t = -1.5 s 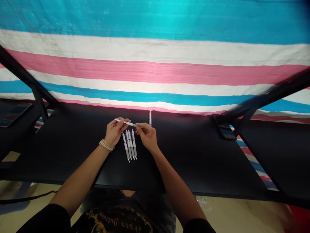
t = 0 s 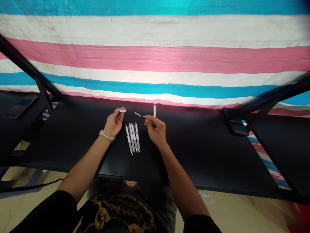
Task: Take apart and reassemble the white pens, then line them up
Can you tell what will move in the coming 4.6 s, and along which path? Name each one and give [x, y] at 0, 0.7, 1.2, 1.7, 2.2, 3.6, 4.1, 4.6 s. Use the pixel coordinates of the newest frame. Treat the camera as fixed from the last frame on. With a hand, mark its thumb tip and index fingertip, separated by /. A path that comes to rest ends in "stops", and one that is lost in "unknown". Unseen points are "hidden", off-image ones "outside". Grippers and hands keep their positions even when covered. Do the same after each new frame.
white pen with grey grip: [123, 111] [129, 116] [132, 118] [132, 118] [130, 118] [118, 122] stops
left hand: [118, 109]/[119, 109] [122, 110]/[123, 109] [130, 114]/[128, 112] [128, 112]/[127, 112] [126, 112]/[126, 111] [112, 108]/[114, 114] [109, 109]/[117, 111] [106, 109]/[116, 110]
right hand: [146, 120]/[143, 117] [141, 122]/[137, 120] [138, 123]/[138, 122] [139, 122]/[138, 121] [139, 123]/[138, 124] [157, 122]/[155, 123] [242, 129]/[245, 131] [237, 129]/[242, 131]

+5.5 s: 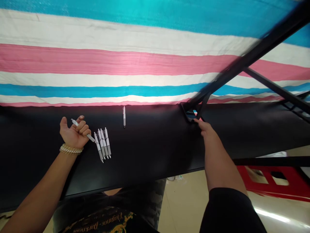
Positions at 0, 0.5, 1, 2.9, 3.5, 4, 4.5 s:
left hand: [64, 118]/[80, 117] [70, 117]/[80, 118] [68, 118]/[80, 117] [70, 118]/[80, 119] [73, 118]/[79, 119] [68, 117]/[77, 119] [64, 116]/[79, 121]

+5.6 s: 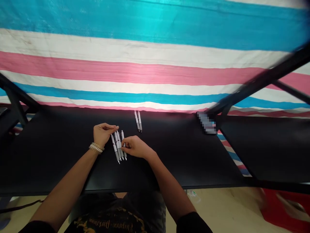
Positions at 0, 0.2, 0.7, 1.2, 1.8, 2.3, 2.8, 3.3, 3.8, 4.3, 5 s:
white pen with grey grip: [124, 145] [125, 145] [128, 139] [118, 128] [118, 127] [119, 128] [120, 128] [116, 126] [117, 126] [118, 126] [120, 127]
left hand: [118, 127]/[114, 127] [121, 128]/[121, 126] [122, 129]/[121, 122] [111, 121]/[113, 120] [111, 121]/[112, 121] [113, 122]/[113, 122] [113, 121]/[113, 122] [109, 120]/[111, 120] [109, 119]/[110, 120] [110, 120]/[111, 121] [112, 121]/[112, 121]
right hand: [123, 149]/[123, 148] [124, 147]/[124, 148] [128, 142]/[127, 141] [127, 130]/[124, 133] [127, 131]/[125, 129] [126, 131]/[125, 125] [127, 132]/[126, 128] [130, 130]/[125, 127] [130, 131]/[124, 127] [130, 131]/[125, 127] [128, 130]/[130, 127]

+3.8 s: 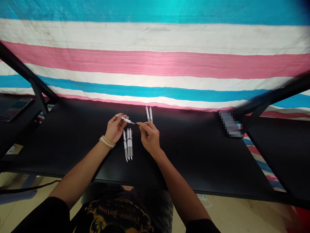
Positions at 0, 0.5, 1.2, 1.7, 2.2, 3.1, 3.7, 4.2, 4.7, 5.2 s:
white pen with grey grip: [129, 121] [129, 121] [131, 123] [128, 124] [127, 125] [116, 129] [117, 129] [142, 120] [139, 119] [139, 119]
white pen with grey grip: [131, 144] [131, 144] [131, 144] [131, 144] [131, 144] [131, 144] [131, 144] [131, 144] [133, 144] [133, 133]
left hand: [121, 114]/[122, 114] [122, 115]/[122, 115] [123, 115]/[124, 116] [124, 116]/[125, 116] [125, 116]/[126, 117] [107, 113]/[114, 117] [108, 112]/[114, 119] [119, 115]/[126, 113] [120, 115]/[119, 113] [129, 119]/[132, 117]
right hand: [141, 127]/[136, 123] [141, 127]/[137, 122] [140, 126]/[142, 122] [139, 127]/[142, 122] [138, 128]/[139, 125] [139, 126]/[140, 124] [131, 134]/[130, 129] [142, 127]/[140, 127] [132, 147]/[132, 148] [134, 136]/[133, 133]

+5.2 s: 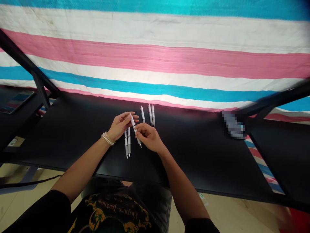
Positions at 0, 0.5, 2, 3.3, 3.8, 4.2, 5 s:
white pen with grey grip: [136, 130] [132, 120] [132, 120] [126, 116] [131, 119] stops
left hand: [131, 116]/[135, 113] [125, 112]/[127, 111] [124, 111]/[125, 111] [119, 109]/[121, 110] [124, 111]/[124, 111] stops
right hand: [136, 132]/[135, 130] [139, 124]/[135, 127] [138, 126]/[138, 116] [144, 125]/[137, 121] [140, 126]/[138, 119] [139, 125]/[141, 118] [140, 126]/[141, 119]

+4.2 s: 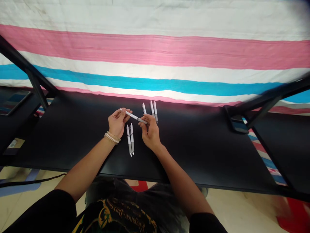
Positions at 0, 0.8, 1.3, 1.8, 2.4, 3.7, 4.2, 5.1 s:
white pen with grey grip: [134, 116] [134, 117] [133, 117] [133, 118] [120, 124] [132, 119] [150, 113] [150, 114]
left hand: [126, 109]/[126, 109] [126, 109]/[126, 109] [126, 108]/[126, 109] [124, 106]/[124, 107] [110, 107]/[114, 110] [118, 103]/[129, 107] [134, 117]/[130, 111] [133, 116]/[128, 110]
right hand: [143, 123]/[144, 116] [143, 123]/[145, 117] [142, 124]/[141, 120] [140, 125]/[140, 119] [141, 124]/[141, 121] [136, 130]/[135, 125] [153, 120]/[154, 116] [135, 141]/[136, 141]

